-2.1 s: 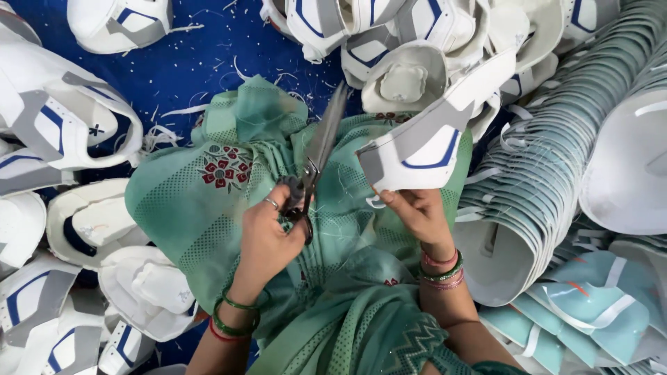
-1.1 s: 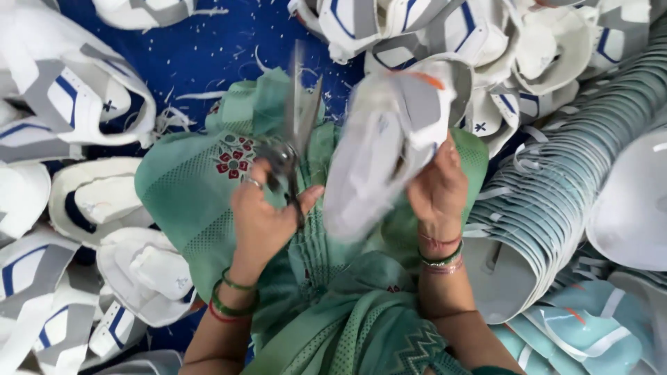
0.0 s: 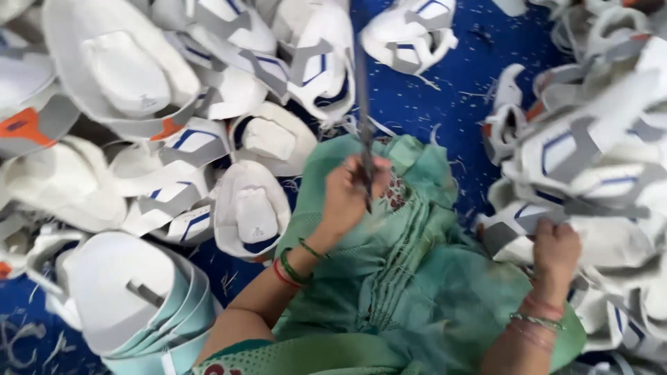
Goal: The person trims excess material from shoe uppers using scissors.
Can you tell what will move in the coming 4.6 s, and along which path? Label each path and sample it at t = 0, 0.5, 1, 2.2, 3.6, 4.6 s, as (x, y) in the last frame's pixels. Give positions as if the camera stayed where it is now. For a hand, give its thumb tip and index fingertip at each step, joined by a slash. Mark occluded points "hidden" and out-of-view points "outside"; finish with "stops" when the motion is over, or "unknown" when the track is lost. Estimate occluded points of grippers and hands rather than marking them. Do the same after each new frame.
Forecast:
large metal scissors: (366, 130) (559, 292) (630, 265) (550, 296) (490, 293) (502, 277)
white-grey shoe upper with orange heel: (547, 234) outside outside outside (588, 321) (582, 319)
left hand: (382, 177)/(384, 167) (498, 330)/(532, 332) (576, 310)/(589, 302) (553, 345)/(544, 325) (459, 264)/(474, 260) (467, 268)/(482, 258)
right hand: (546, 224)/(545, 236) outside outside outside (565, 348)/(569, 350) outside

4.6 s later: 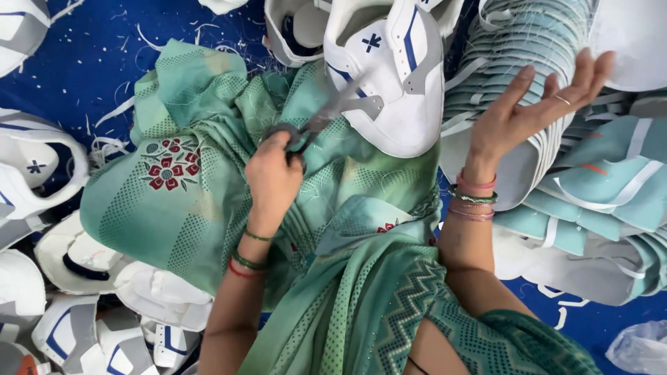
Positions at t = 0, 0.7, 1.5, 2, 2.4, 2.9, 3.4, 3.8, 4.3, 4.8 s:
large metal scissors: (318, 123) (338, 106) (311, 102) (331, 125) (339, 135) (338, 137) (327, 78) (297, 67) (240, 116) (251, 123)
white-grey shoe upper with orange heel: (386, 73) (421, 115) (416, 94) (418, 94) (420, 94) (418, 93) (423, 91) (414, 94) (368, 96) (364, 103)
left hand: (294, 154)/(289, 135) (373, 131)/(350, 110) (308, 143)/(294, 105) (287, 137)/(288, 122) (298, 147)/(298, 132) (297, 150)/(298, 133) (363, 119)/(337, 93) (354, 117)/(340, 102) (321, 153)/(303, 138) (323, 163)/(304, 146)
right hand: (522, 72)/(555, 60) (441, 91)/(451, 77) (392, 109)/(388, 105) (399, 94)/(402, 96) (400, 95)/(404, 98) (400, 96)/(403, 100) (417, 176)/(410, 175) (489, 123)/(471, 118) (433, 102)/(398, 78) (437, 109)/(398, 83)

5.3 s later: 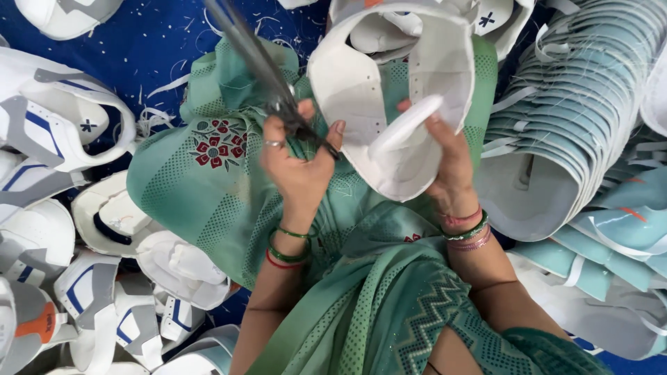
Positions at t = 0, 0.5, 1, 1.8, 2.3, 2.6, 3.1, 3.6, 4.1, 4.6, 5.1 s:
large metal scissors: (281, 104) (336, 74) (339, 71) (329, 70) (330, 71) (336, 73) (329, 75) (329, 71) (326, 69) (266, 109) (262, 111)
white-grey shoe upper with orange heel: (394, 102) (395, 112) (388, 116) (382, 119) (383, 118) (385, 119) (385, 120) (385, 119) (391, 119) (392, 91) (395, 92)
left hand: (343, 128)/(313, 112) (385, 136)/(373, 120) (386, 132)/(376, 118) (377, 129)/(368, 117) (378, 128)/(369, 118) (380, 130)/(371, 120) (373, 124)/(365, 115) (375, 126)/(367, 116) (370, 125)/(363, 115) (324, 134)/(297, 124) (328, 144)/(312, 140)
right hand: (435, 115)/(422, 95) (427, 119)/(466, 89) (397, 134)/(402, 119) (395, 139)/(396, 126) (395, 137)/(397, 121) (395, 137)/(396, 121) (402, 129)/(399, 118) (390, 132)/(393, 120) (439, 104)/(449, 92) (443, 121)/(437, 109) (466, 110)/(414, 136)

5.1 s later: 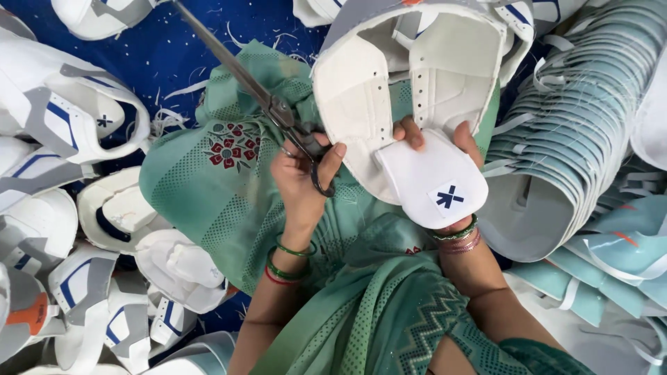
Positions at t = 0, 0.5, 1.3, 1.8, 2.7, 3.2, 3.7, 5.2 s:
large metal scissors: (279, 112) (322, 138) (282, 94) (276, 99) (143, 151) (324, 148) (381, 129) (385, 86)
white-grey shoe upper with orange heel: (409, 104) (436, 99) (388, 188) (355, 146) hidden hidden hidden hidden
white-grey shoe upper with orange heel: hidden hidden hidden hidden outside (487, 47) (580, 22) (613, 126)
white-grey shoe upper with orange heel: hidden hidden hidden hidden hidden (400, 11) (422, 25) (307, 105)
white-grey shoe upper with blue stripes: hidden hidden hidden hidden hidden (286, 5) (282, 30) (282, 30)
left hand: (339, 150)/(324, 144) (327, 176)/(317, 169) (298, 143)/(324, 141) (315, 155)/(310, 145) (198, 163)/(179, 154) (338, 201)/(337, 177) (370, 209)/(390, 181) (404, 164)/(404, 135)
right hand: (473, 125)/(422, 146) (478, 145)/(439, 149) (429, 144)/(412, 104) (407, 135)/(404, 94) outside (530, 98)/(541, 78) (615, 92)/(645, 64) outside

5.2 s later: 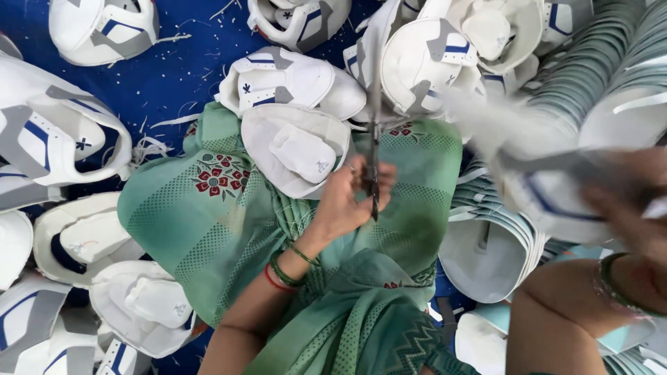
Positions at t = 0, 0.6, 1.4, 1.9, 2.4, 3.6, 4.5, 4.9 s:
large metal scissors: (374, 135) (367, 155) (361, 174) (364, 184) (362, 173) (372, 182) (382, 133) (374, 153)
white-grey shoe upper with orange heel: (547, 177) (421, 153) (430, 150) (427, 147) (428, 151) (438, 144) (436, 141) (443, 139)
left hand: (389, 201)/(389, 177) (397, 188)/(387, 187) (326, 198)/(326, 168) (327, 195)/(329, 179) (320, 185)/(324, 165) (371, 215)/(370, 205) (389, 168)/(373, 157) (372, 191)/(365, 180)
right hand: (605, 215)/(598, 190) (474, 162)/(476, 148) (424, 170)/(427, 167) (427, 172)/(429, 169) (509, 171)/(525, 162) (404, 165)/(429, 130) (493, 158)/(505, 150) (425, 164)/(426, 161)

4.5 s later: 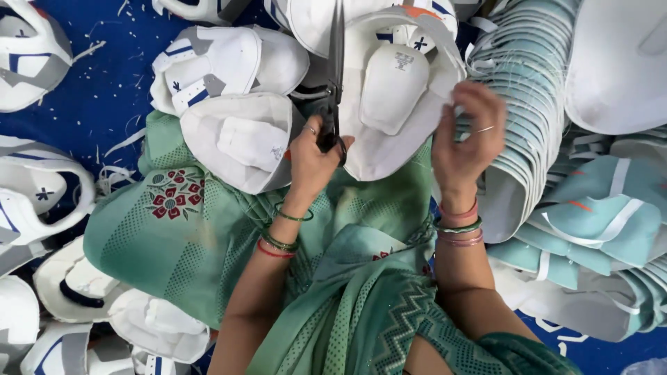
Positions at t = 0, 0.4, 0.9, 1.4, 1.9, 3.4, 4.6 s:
large metal scissors: (332, 99) (331, 124) (333, 163) (335, 162) (335, 162) (336, 127) (244, 157)
left hand: (350, 137)/(330, 129) (339, 166)/(329, 156) (318, 203)/(310, 185) (313, 202)/(306, 185) (303, 192)/(303, 185) (365, 160)/(334, 136) (281, 168)/(264, 162)
right hand: (453, 103)/(463, 91) (384, 125)/(384, 121) (395, 122)/(391, 98) (387, 120)/(382, 109) (387, 116)/(387, 112) (392, 122)/(391, 115) (455, 97)/(432, 63)

